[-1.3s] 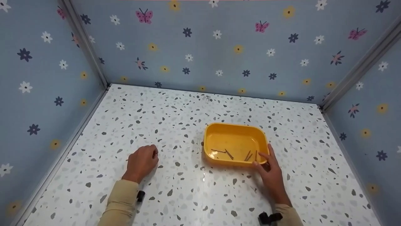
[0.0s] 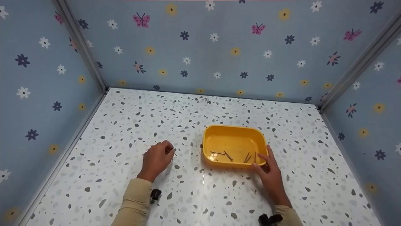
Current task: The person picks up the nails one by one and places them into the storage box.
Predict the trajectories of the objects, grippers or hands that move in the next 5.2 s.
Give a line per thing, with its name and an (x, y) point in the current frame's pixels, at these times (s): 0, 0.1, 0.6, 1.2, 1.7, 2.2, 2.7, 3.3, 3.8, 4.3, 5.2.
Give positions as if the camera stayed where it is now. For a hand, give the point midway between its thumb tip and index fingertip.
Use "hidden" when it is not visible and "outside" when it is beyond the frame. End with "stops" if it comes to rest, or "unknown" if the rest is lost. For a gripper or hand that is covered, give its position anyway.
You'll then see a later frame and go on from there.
thin metal nail: (175, 154) (176, 153) (187, 147) (201, 144) (215, 145) (226, 147) (226, 152) (226, 159) stops
left hand: (169, 147) (170, 147) (178, 145) (193, 143) (206, 143) (217, 143) (225, 150) (217, 147) (186, 155) (175, 169) (154, 170)

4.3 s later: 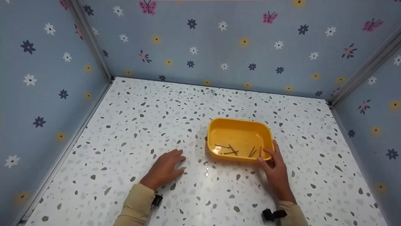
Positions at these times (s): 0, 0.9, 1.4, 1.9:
left hand: (179, 161) (159, 161) (163, 169) (164, 170)

